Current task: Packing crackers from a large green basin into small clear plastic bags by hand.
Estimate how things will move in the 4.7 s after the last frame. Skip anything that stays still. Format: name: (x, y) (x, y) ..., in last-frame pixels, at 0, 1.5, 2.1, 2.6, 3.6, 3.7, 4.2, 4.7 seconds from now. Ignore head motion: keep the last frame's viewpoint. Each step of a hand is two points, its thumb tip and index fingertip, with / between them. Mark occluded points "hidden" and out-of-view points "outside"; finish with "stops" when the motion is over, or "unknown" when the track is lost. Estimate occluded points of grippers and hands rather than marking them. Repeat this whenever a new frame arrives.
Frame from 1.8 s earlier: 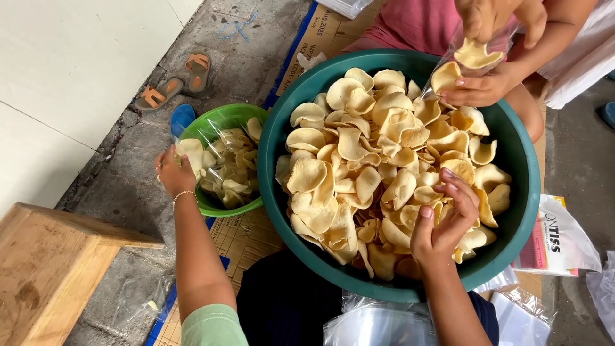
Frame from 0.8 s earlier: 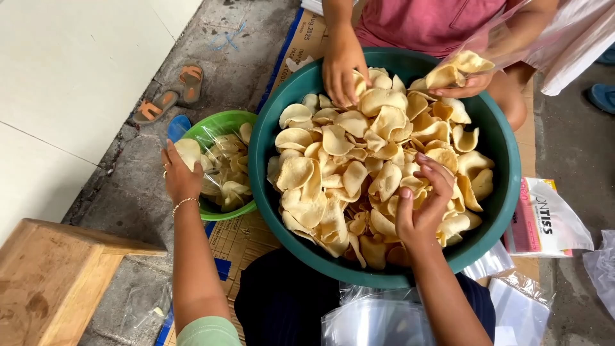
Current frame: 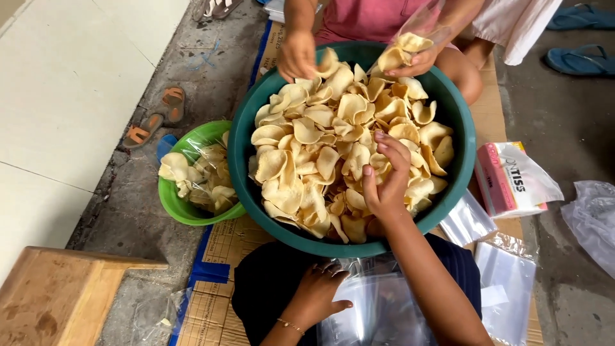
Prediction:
small clear plastic bag: hidden (320, 109) (346, 143) (334, 144) (310, 94) (307, 99) (249, 140) (250, 132)
left hand: (348, 304)/(346, 272) (315, 124)/(317, 117) (328, 141)/(327, 134) (336, 132)/(329, 147) (292, 129)/(287, 123) (272, 128)/(268, 127) (240, 144)/(237, 151) (243, 143)/(242, 149)
right hand: (366, 163)/(381, 147) (356, 156)/(370, 132) (373, 143)/(379, 138) (343, 157)/(344, 144) (346, 154)/(354, 145) (355, 152)/(362, 139) (302, 223)/(290, 196) (309, 231)/(291, 205)

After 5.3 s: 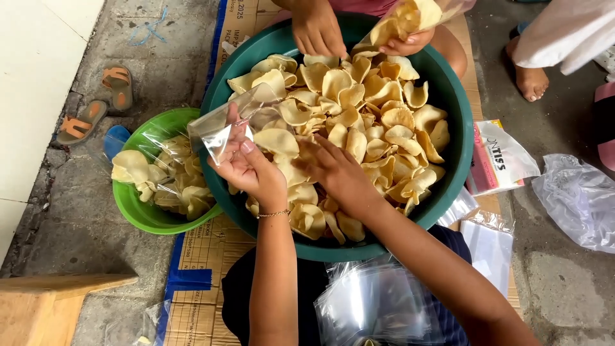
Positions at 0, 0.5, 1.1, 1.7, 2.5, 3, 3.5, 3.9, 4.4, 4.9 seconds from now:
small clear plastic bag: (235, 120) (236, 120) (241, 118) (263, 170) (300, 110) (333, 116) (325, 128) (281, 114) (316, 108) (358, 138)
pale yellow curled cracker: hidden hidden hidden (365, 132) (357, 122) (359, 123) (347, 136) (277, 108) (318, 108) (357, 130)
left hand: (242, 141)/(238, 144) (255, 136)/(246, 141) (266, 130)/(254, 128) (307, 127)/(309, 121) (346, 147)/(347, 126) (356, 165)/(354, 140) (329, 135)/(344, 116) (288, 124)/(265, 112) (324, 130)/(308, 112) (347, 155)/(341, 126)
right hand: (311, 167)/(298, 162) (346, 147)/(331, 127) (371, 140)/(358, 132) (373, 137)/(383, 124) (359, 137)/(367, 135) (368, 134)/(376, 125) (367, 137)/(376, 129) (407, 132)/(417, 116) (403, 136)/(417, 112) (375, 149)/(386, 121)

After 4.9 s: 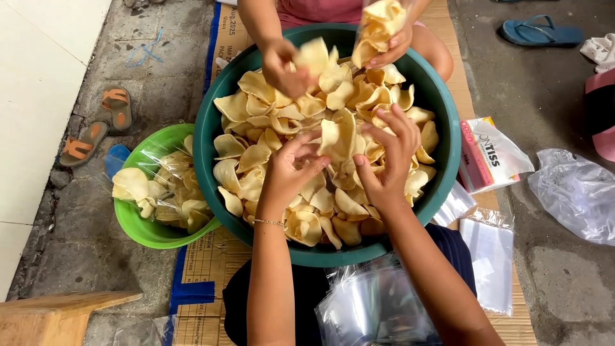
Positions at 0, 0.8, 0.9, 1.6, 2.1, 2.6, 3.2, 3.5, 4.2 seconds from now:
small clear plastic bag: (338, 144) (341, 156) (340, 157) (368, 140) (341, 126) (331, 134) (258, 99) (249, 95) (254, 98)
pale yellow curled cracker: (336, 136) (331, 151) (329, 153) (346, 153) (321, 130) (325, 140) (265, 116) stops
left hand: (329, 162)/(323, 133) (335, 167)/(330, 138) (339, 168)/(332, 135) (314, 147)/(291, 112) (292, 139)/(279, 114) (303, 150)/(290, 128) (244, 132)/(235, 115) stops
right hand: (352, 155)/(362, 126) (356, 139)/(365, 146) (359, 140)/(365, 146) (440, 146)/(435, 141) (400, 148)/(397, 151) (378, 148)/(384, 150) (352, 138)/(353, 133) (336, 161)/(332, 156) (358, 137)/(353, 115)

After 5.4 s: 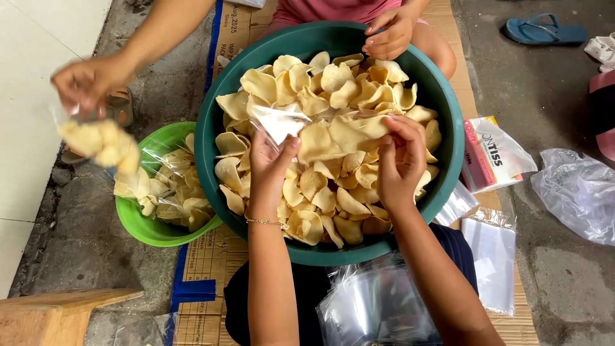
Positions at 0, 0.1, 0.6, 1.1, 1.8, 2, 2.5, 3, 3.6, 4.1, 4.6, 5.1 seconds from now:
small clear plastic bag: (312, 133) (316, 137) (308, 130) (309, 126) (327, 121) (337, 124) (332, 131) (313, 131) (320, 135) (326, 140) (220, 111) (206, 118)
pale yellow curled cracker: (316, 141) (318, 147) (313, 147) (321, 143) (324, 138) (331, 136) (320, 138) (295, 126) (302, 123) (302, 136) (257, 136) (257, 144)
pale yellow curled cracker: (359, 131) (352, 134) (347, 134) (342, 134) (346, 126) (350, 122) (329, 127) (303, 116) (310, 113) (311, 124) (260, 115) (263, 126)
left hand: (296, 141)/(278, 118) (306, 140)/(290, 120) (277, 134)/(256, 111) (298, 140)/(269, 114) (264, 145)/(253, 105) (280, 156)/(262, 99) (316, 153)/(298, 111) (311, 147)/(287, 129) (322, 142)/(316, 121) (306, 143)/(304, 120) (258, 135)/(228, 118) (240, 140)/(229, 124)
right hand: (389, 130)/(389, 116) (378, 132)/(379, 120) (377, 132)/(379, 126) (380, 134)/(360, 126) (365, 132)/(373, 134) (374, 126)/(381, 128) (338, 145)/(350, 133) (343, 154)/(349, 156) (334, 169)/(342, 153) (357, 152)/(360, 147) (357, 145)/(367, 125) (315, 190)/(314, 185)

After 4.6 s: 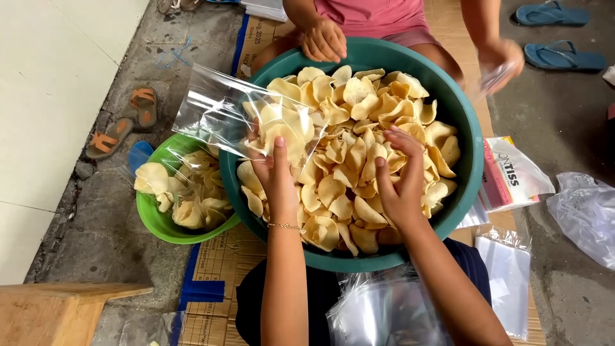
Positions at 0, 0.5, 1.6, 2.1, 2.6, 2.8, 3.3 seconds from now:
small clear plastic bag: (250, 115) (236, 121) (245, 118) (244, 118) (243, 121) (242, 123) (282, 116)
pale yellow curled cracker: (286, 121) (288, 132) (290, 129) (288, 129) (285, 126) (283, 127) (299, 121)
pale yellow oval cracker: hidden hidden hidden hidden (326, 168) (328, 169) (359, 135)
left hand: (283, 139)/(256, 123) (266, 143)/(255, 128) (268, 141)/(262, 125) (264, 141)/(260, 125) (262, 140)/(256, 125) (263, 141)/(253, 128) (314, 140)/(276, 121)
right hand: (379, 154)/(390, 135) (334, 196)/(332, 191) (339, 209)/(334, 179) (332, 203)/(328, 184) (346, 178)/(330, 159) (359, 174)/(335, 153) (369, 157)/(372, 149)

